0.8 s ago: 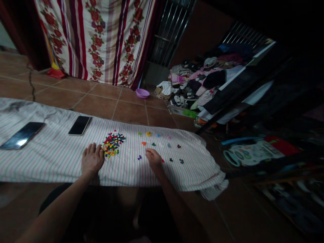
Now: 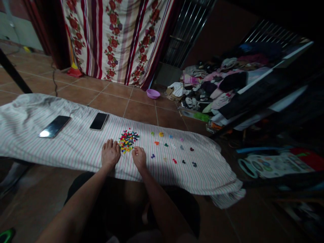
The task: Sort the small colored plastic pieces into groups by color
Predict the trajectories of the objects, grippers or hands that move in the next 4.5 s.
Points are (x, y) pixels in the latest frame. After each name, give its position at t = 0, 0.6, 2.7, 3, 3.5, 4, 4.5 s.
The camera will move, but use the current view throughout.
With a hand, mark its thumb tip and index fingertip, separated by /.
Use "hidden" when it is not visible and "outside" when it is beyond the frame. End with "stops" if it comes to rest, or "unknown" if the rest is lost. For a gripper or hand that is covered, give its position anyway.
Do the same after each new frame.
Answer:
small green plastic piece: hidden (133, 152) hidden (167, 146) stops

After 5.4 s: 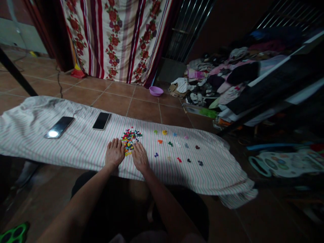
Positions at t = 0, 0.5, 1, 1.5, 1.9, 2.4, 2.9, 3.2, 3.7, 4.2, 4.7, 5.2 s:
small black plastic piece: hidden hidden hidden hidden hidden (138, 142) (150, 142) (174, 148) (191, 162) (190, 162) (189, 162) (188, 160)
left hand: (123, 147)/(121, 141) (125, 147)/(123, 139) (128, 145)/(128, 137) (126, 147)/(128, 139) (127, 149)/(128, 142) (127, 149)/(128, 142) (127, 148)/(126, 142) (127, 149)/(128, 143) (126, 151)/(128, 147) stops
right hand: (133, 151)/(132, 144) (140, 149)/(138, 143) (142, 148)/(140, 143) (143, 147)/(140, 141) (140, 143)/(138, 139) (140, 143)/(139, 142) (151, 144)/(150, 142) (175, 151)/(173, 148) (195, 165)/(192, 161) (193, 166)/(190, 162) (190, 164)/(189, 160) (187, 162)/(185, 159)

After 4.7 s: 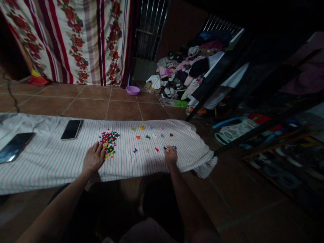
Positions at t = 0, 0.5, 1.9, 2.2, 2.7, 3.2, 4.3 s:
small orange plastic piece: hidden hidden (112, 155) (112, 155) (112, 155) (113, 155) (133, 141)
left hand: (104, 154)/(105, 150) (103, 154)/(105, 150) (106, 153)/(103, 143) (108, 161)/(103, 145) (105, 156)/(103, 145) (105, 156)/(104, 146) (103, 156)/(102, 148)
right hand: (166, 150)/(166, 147) (164, 149)/(162, 147) (155, 145)/(153, 142) (126, 154)/(124, 153) (114, 158)/(112, 153) (112, 158)/(112, 157) (134, 144)/(131, 142)

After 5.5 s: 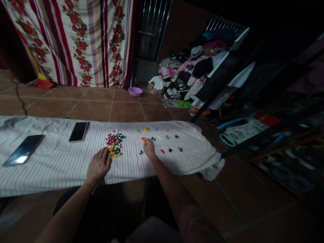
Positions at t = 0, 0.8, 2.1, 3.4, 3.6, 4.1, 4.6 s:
small green plastic piece: hidden (122, 149) (126, 161) (155, 141) stops
left hand: (110, 158)/(109, 149) (108, 157)/(109, 148) (109, 165)/(103, 154) (118, 166)/(103, 156) stops
right hand: (146, 144)/(142, 139) (126, 153)/(121, 150) (128, 164)/(125, 163) (158, 143)/(155, 142) (158, 142)/(155, 141) (159, 142)/(155, 140) (148, 152)/(144, 152)

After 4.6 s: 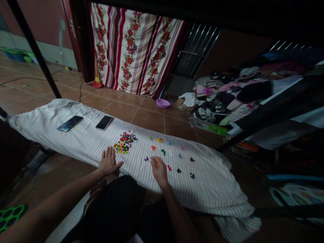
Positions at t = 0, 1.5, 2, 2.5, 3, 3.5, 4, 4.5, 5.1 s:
small green plastic piece: hidden hidden hidden (138, 143) (138, 142) (138, 143) (150, 144) (164, 151) (165, 152)
left hand: (123, 161)/(113, 149) (125, 150)/(125, 140) stops
right hand: (153, 161)/(150, 159) (132, 139)/(128, 134) (133, 138)/(128, 133) (130, 150)/(126, 141) (140, 145)/(137, 141) (139, 146)/(137, 143) (151, 147)/(149, 145) (165, 154)/(164, 151) (166, 156)/(164, 152)

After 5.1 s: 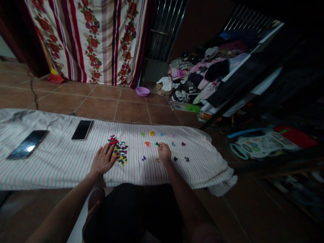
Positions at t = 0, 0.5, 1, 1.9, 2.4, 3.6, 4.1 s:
small green plastic piece: hidden hidden hidden (126, 159) (126, 159) (147, 147) (158, 145)
right hand: (161, 148)/(158, 145) (160, 148)/(157, 144) (159, 147)/(158, 143) (127, 161)/(124, 159) (128, 162)/(124, 160) (148, 150)/(145, 148) (160, 148)/(156, 145)

